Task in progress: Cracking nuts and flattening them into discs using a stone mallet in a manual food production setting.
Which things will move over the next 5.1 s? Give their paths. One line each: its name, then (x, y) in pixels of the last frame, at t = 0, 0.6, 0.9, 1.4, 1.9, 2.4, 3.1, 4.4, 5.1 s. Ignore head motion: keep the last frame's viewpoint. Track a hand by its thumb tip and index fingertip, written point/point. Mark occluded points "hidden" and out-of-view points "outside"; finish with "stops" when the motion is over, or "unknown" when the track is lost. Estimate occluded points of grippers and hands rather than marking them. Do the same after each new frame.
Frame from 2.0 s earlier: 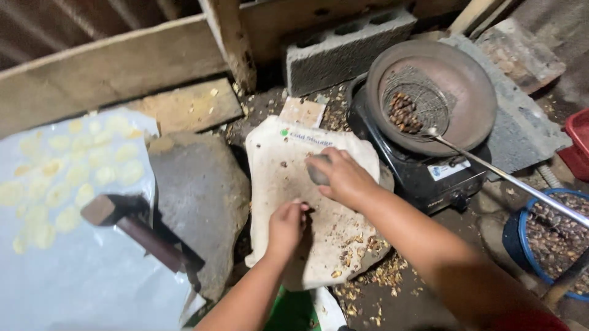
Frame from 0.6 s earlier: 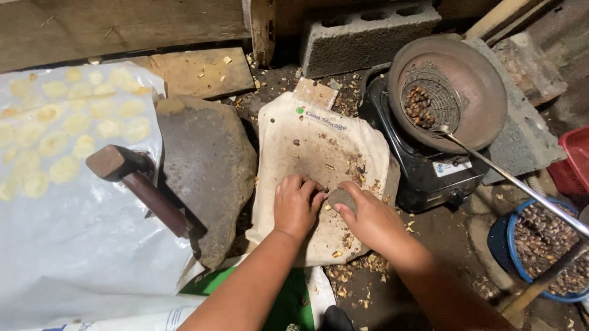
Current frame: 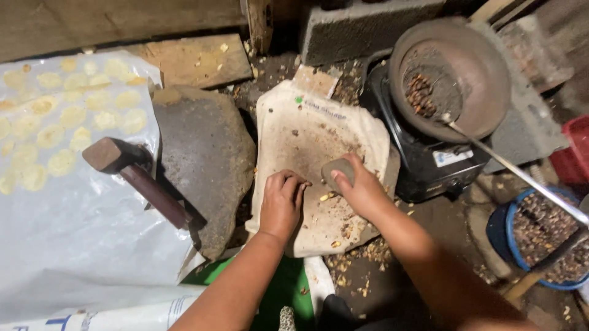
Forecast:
round grey stone: (337, 173) (332, 181) (322, 180) (324, 177) (320, 178) (301, 180) (295, 181) (300, 172) (285, 177)
left hand: (307, 189)/(306, 184) (314, 191)/(309, 187) (297, 195)/(297, 184) (306, 191)/(298, 178) (294, 188)/(294, 181) (289, 191)/(288, 180) (287, 190)/(283, 176) (292, 199)/(278, 172) (298, 199)/(267, 171)
right hand: (329, 177)/(335, 161) (330, 192)/(330, 168) (321, 192)/(323, 168) (318, 190)/(318, 165) (316, 188)/(318, 165) (303, 191)/(299, 167) (297, 193)/(295, 169) (296, 183)/(300, 163) (288, 186)/(278, 168)

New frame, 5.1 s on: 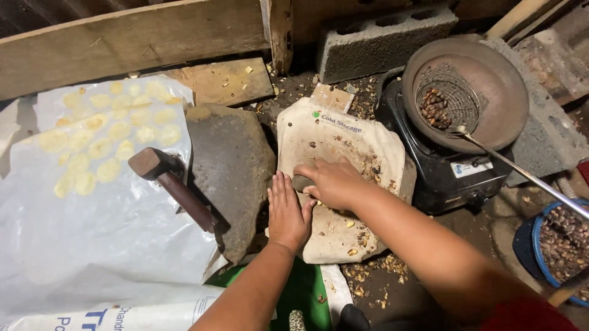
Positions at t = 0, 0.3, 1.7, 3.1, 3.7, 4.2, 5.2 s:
round grey stone: (304, 181) (347, 157) (357, 165) stops
square-headed mallet: (170, 183) (170, 183) (170, 183) (170, 183) (170, 183) (198, 180) (161, 146)
handful of pale nut kernels: hidden (321, 198) (321, 198) (303, 219) (4, 180) hidden hidden
left hand: (315, 202)/(287, 175) (314, 202)/(288, 176) (305, 211)/(309, 221) (298, 200)/(307, 205) outside/(29, 150) (145, 168)/(150, 160) (144, 167)/(145, 162)
right hand: (306, 188)/(297, 172) (350, 183)/(333, 161) (348, 227)/(349, 225) (311, 208)/(307, 190) (166, 207)/(184, 185) (189, 191)/(204, 183) (143, 158)/(175, 150)

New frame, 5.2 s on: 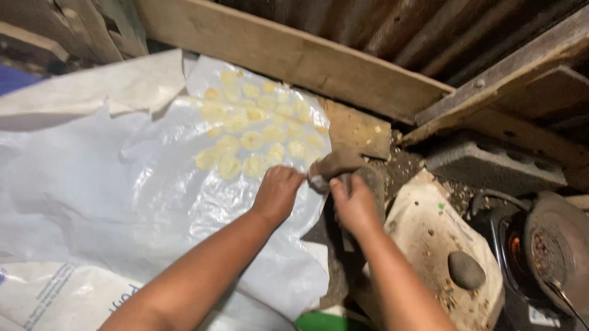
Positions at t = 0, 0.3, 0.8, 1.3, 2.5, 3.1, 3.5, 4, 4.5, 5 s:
square-headed mallet: (341, 178) (354, 175) (323, 173) (303, 172) (306, 169) (303, 152) (317, 152) (293, 160) (318, 151) (293, 167)
handful of pale nut kernels: hidden hidden (282, 172) hidden hidden (248, 189) hidden hidden hidden hidden
left hand: (301, 182)/(303, 177) (300, 175)/(300, 163) (283, 177)/(281, 174) (275, 168)/(272, 166) (271, 189)/(266, 177) (253, 195)/(251, 186) (270, 178)/(268, 173) (251, 192)/(252, 181) (267, 180)/(265, 177) (242, 190)/(239, 187)
right hand: (328, 183)/(342, 185) (329, 184)/(340, 190) (318, 178)/(339, 177) (301, 178)/(316, 181) (295, 181)/(312, 187) (292, 163)/(307, 171) (298, 165)/(314, 178) (282, 173)/(299, 179) (295, 165)/(315, 177) (281, 177)/(297, 185)

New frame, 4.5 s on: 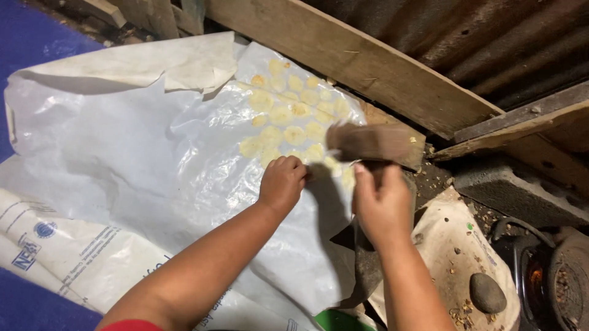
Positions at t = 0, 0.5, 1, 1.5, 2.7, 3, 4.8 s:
square-headed mallet: (373, 158) (336, 170) (335, 165) (322, 173) (314, 176) (310, 193) (385, 258)
plastic sheet with yellow discs: (216, 165) (216, 165) (216, 165) (216, 165) (216, 165) (206, 169) (337, 203)
left hand: (303, 178)/(302, 175) (282, 185)/(278, 181) (281, 185)/(277, 179) (276, 184)/(284, 178) (263, 187)/(260, 168) (263, 184)/(252, 158) (438, 305)/(432, 277)
right hand: (348, 169)/(364, 182) (325, 177)/(337, 187) (323, 174)/(337, 181) (312, 178)/(327, 183) (306, 189)/(322, 194) (300, 199)/(316, 207) (556, 282)/(549, 281)

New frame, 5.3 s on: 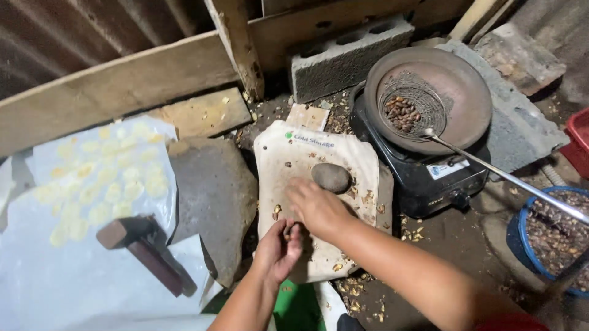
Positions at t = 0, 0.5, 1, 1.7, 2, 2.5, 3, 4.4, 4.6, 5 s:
round grey stone: (331, 177) (336, 180) (329, 209) (329, 209) (329, 209) (334, 217) (332, 210) (314, 209) (320, 202) (317, 212)
left hand: (283, 220)/(291, 221) (310, 222)/(309, 214) (311, 218)/(308, 214) (310, 219)/(304, 211) (303, 223)/(300, 208) (308, 247)/(302, 220) (309, 237)/(303, 232) (299, 224)/(296, 209) (298, 220)/(299, 211) (305, 213)/(300, 211)
right hand: (299, 209)/(288, 192) (332, 184)/(328, 169) (327, 221)/(324, 198) (327, 221)/(329, 200) (326, 220)/(329, 199) (328, 226)/(331, 200) (331, 221)/(329, 197) (314, 220)/(315, 197) (315, 213)/(319, 192) (319, 221)/(320, 201)

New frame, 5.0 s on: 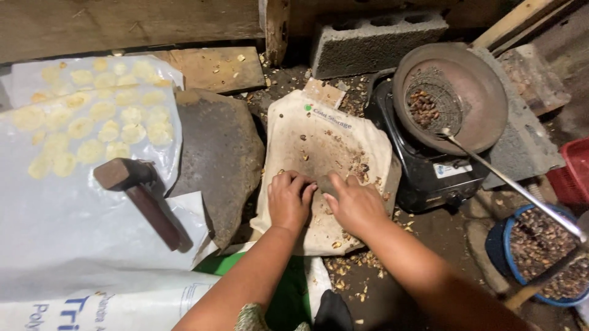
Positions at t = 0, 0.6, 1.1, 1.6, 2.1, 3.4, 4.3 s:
round grey stone: (328, 186) (320, 178) (328, 182) (324, 181) (317, 180) (320, 178) (312, 167)
left hand: (316, 185)/(311, 182) (302, 193)/(304, 179) (307, 185)/(309, 178) (309, 183)/(309, 176) (307, 188)/(307, 174) (306, 184)/(302, 181) (293, 190)/(293, 180)
right hand: (332, 194)/(334, 175) (325, 193)/(325, 171) (331, 196)/(334, 171) (329, 194)/(331, 178) (324, 198)/(322, 173) (321, 185)/(323, 167) (310, 174)/(312, 156)

